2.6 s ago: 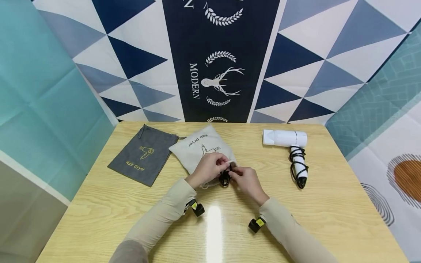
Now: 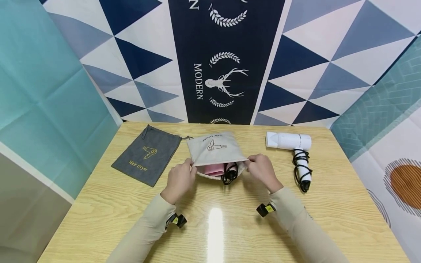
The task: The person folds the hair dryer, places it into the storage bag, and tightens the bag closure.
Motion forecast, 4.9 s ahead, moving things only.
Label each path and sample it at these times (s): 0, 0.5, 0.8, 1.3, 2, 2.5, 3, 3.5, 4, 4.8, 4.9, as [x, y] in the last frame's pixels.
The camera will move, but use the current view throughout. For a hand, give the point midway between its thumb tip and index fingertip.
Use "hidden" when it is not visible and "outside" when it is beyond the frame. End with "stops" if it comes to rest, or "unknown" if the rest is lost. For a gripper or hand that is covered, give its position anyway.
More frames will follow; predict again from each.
beige drawstring bag: [216, 151] [223, 148] [223, 159] [229, 165] [223, 139] [227, 152] [225, 152] [226, 152] [226, 155] [224, 148] [223, 148]
pink hair dryer with black cord: [220, 170] [223, 156] [229, 154] [230, 172] [226, 128] [236, 151] [236, 162] [237, 162] [235, 173] [232, 160] [233, 159]
left hand: [200, 166] [204, 147] [205, 148] [204, 166] [204, 122] [207, 150] [207, 163] [203, 169] [197, 165] [185, 158] [182, 158]
right hand: [252, 164] [255, 151] [261, 150] [270, 168] [262, 127] [266, 149] [267, 160] [267, 159] [273, 172] [289, 156] [293, 155]

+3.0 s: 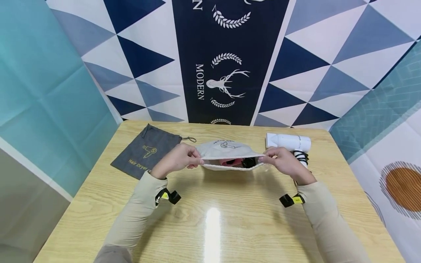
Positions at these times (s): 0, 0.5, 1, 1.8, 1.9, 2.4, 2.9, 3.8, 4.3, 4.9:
beige drawstring bag: [226, 153] [227, 152] [227, 155] [225, 147] [225, 147] [225, 150] [225, 151] [225, 148] [224, 140] [225, 140]
pink hair dryer with black cord: [237, 162] [238, 163] [236, 173] [233, 160] [234, 160] hidden hidden hidden hidden hidden
left hand: [208, 163] [204, 169] [198, 165] [186, 158] [183, 158] [181, 151] [195, 138] [188, 136] stops
right hand: [268, 161] [267, 160] [273, 173] [289, 158] [293, 156] [304, 156] unknown

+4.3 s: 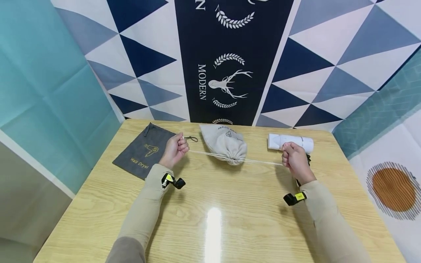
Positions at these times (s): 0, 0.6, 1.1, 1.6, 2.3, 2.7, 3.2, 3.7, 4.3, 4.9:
white hair dryer with black cord: [299, 144] [299, 144] [299, 144] [299, 144] [299, 144] [299, 144] [299, 144] [299, 144] [302, 153] [307, 150]
left hand: [187, 136] [187, 136] [191, 139] [198, 142] [202, 153] [200, 152] [213, 138] [252, 131] [277, 133] [288, 142]
right hand: [291, 146] [291, 145] [287, 148] [282, 150] [272, 157] [271, 156] [278, 153] [293, 149] [308, 151] [312, 157]

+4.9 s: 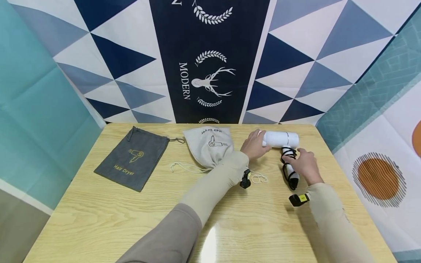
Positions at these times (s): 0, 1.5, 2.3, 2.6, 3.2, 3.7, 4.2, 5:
white hair dryer with black cord: [286, 147] [280, 145] [278, 141] [276, 141] [265, 140] [254, 141] [241, 143] [229, 148]
left hand: [274, 138] [269, 137] [262, 126] [261, 127] [253, 131] [244, 134] [238, 136] [234, 139]
right hand: [298, 152] [291, 161] [289, 155] [287, 154] [281, 152] [273, 153] [264, 154] [255, 156]

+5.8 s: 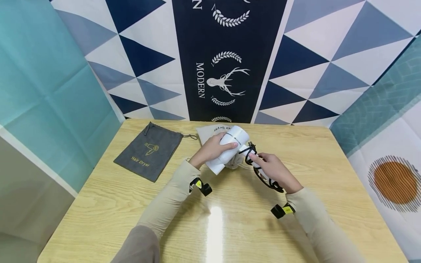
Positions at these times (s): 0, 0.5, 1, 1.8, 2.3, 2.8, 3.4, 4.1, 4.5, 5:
left hand: [241, 139] [238, 137] [237, 136] [235, 136] [235, 136] [237, 139] [233, 137] [240, 153] [238, 154] [237, 144]
right hand: [260, 154] [257, 154] [256, 150] [257, 149] [256, 150] [257, 152] [253, 148] [264, 143] stops

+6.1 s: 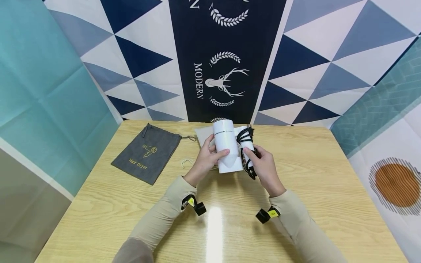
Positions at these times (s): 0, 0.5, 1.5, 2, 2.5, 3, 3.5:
white hair dryer with black cord: [234, 146] [236, 148] [244, 150] [248, 149] stops
left hand: [228, 141] [229, 142] [188, 135] [182, 146] [180, 154] [176, 156] [179, 144]
right hand: [252, 147] [254, 147] [263, 147] [268, 147] stops

